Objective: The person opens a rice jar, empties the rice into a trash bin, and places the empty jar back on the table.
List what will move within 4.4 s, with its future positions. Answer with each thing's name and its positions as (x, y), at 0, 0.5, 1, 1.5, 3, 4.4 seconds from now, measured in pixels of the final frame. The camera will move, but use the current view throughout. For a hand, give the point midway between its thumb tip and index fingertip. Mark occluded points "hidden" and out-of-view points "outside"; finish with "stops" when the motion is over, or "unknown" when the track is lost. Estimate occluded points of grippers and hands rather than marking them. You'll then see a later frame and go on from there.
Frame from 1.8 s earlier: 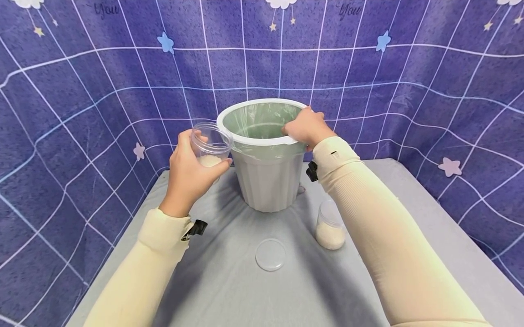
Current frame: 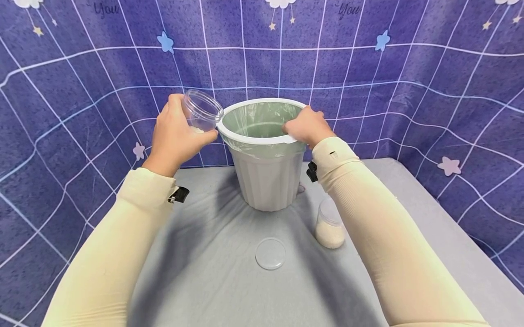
clear plastic rice jar: (200, 114) (205, 108) (208, 104) (212, 104) (229, 102) (234, 101)
left hand: (195, 116) (202, 111) (204, 108) (207, 110) (215, 108) (219, 102)

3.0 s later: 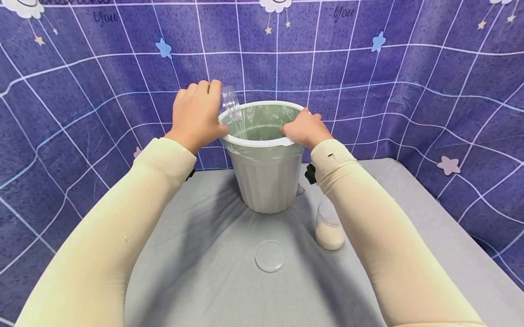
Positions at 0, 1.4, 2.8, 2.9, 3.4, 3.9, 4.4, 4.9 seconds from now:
clear plastic rice jar: (225, 105) (231, 105) (237, 104) stops
left hand: (212, 112) (216, 106) (224, 100) (224, 99) stops

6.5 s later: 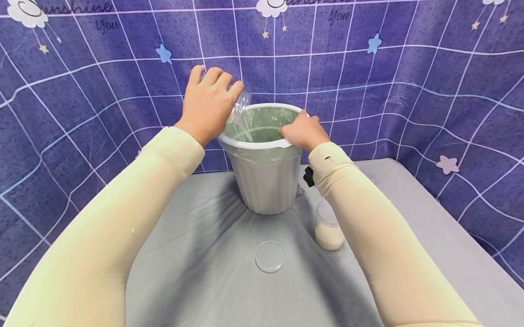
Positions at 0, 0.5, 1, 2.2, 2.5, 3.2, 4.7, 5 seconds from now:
clear plastic rice jar: (236, 104) (236, 104) (238, 104) (236, 99) (234, 112) (240, 108) (215, 148) (214, 161)
left hand: (224, 92) (227, 90) (232, 91) (247, 100) (244, 113) (236, 97) (205, 148) (208, 161)

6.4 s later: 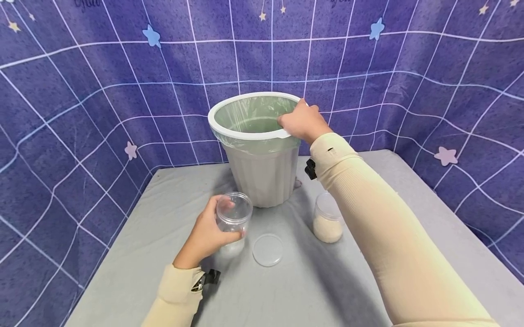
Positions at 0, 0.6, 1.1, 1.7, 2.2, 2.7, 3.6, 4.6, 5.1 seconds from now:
clear plastic rice jar: (233, 221) (233, 231) (234, 233) (232, 234) stops
left hand: (232, 216) (233, 229) (232, 230) (230, 227) (229, 225) (227, 221) (228, 207) (276, 221) (288, 220)
right hand: (288, 107) (288, 107) (288, 107) (288, 107) (288, 107) (287, 105) (305, 90) (303, 147) (306, 173)

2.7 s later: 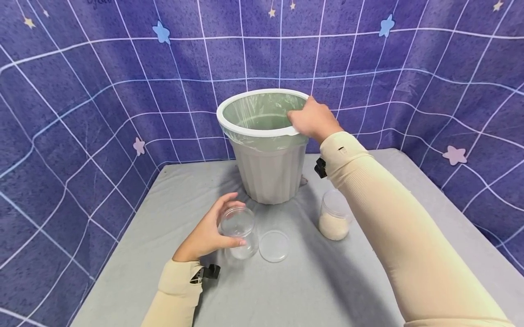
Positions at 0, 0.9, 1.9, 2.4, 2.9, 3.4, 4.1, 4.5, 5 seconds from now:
clear plastic rice jar: (335, 217) (335, 217) (335, 217) (335, 217) (335, 217) (332, 219) (321, 226) (308, 229) (296, 229)
translucent round jar lid: (337, 201) (337, 201) (337, 201) (337, 201) (337, 201) (332, 200) (325, 204) (314, 205) (302, 209)
left hand: (234, 216) (236, 203) (285, 217) (296, 216) (294, 219) (294, 221) stops
right hand: (296, 102) (314, 88) (312, 144) (314, 171) (316, 192) (317, 200) (308, 201) (299, 200) (289, 202)

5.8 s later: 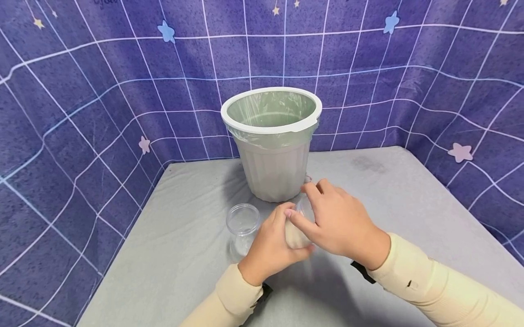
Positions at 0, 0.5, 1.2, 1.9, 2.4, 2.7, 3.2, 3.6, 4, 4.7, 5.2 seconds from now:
clear plastic rice jar: (300, 228) (301, 227) (303, 232) (303, 230) (302, 228) (302, 230) (302, 234) (302, 230) (301, 231) (303, 243) (303, 248)
translucent round jar lid: (309, 208) (311, 207) (310, 212) (311, 209) (312, 208) (311, 209) (309, 214) (311, 209) (309, 209) (313, 221) (321, 223)
left hand: (299, 227) (296, 225) (302, 235) (300, 229) (299, 227) (299, 230) (305, 238) (302, 232) (300, 230) (306, 246) (306, 248)
right hand: (292, 205) (298, 210) (294, 212) (290, 205) (297, 210) (297, 212) (293, 213) (293, 208) (296, 213) (293, 220) (297, 224)

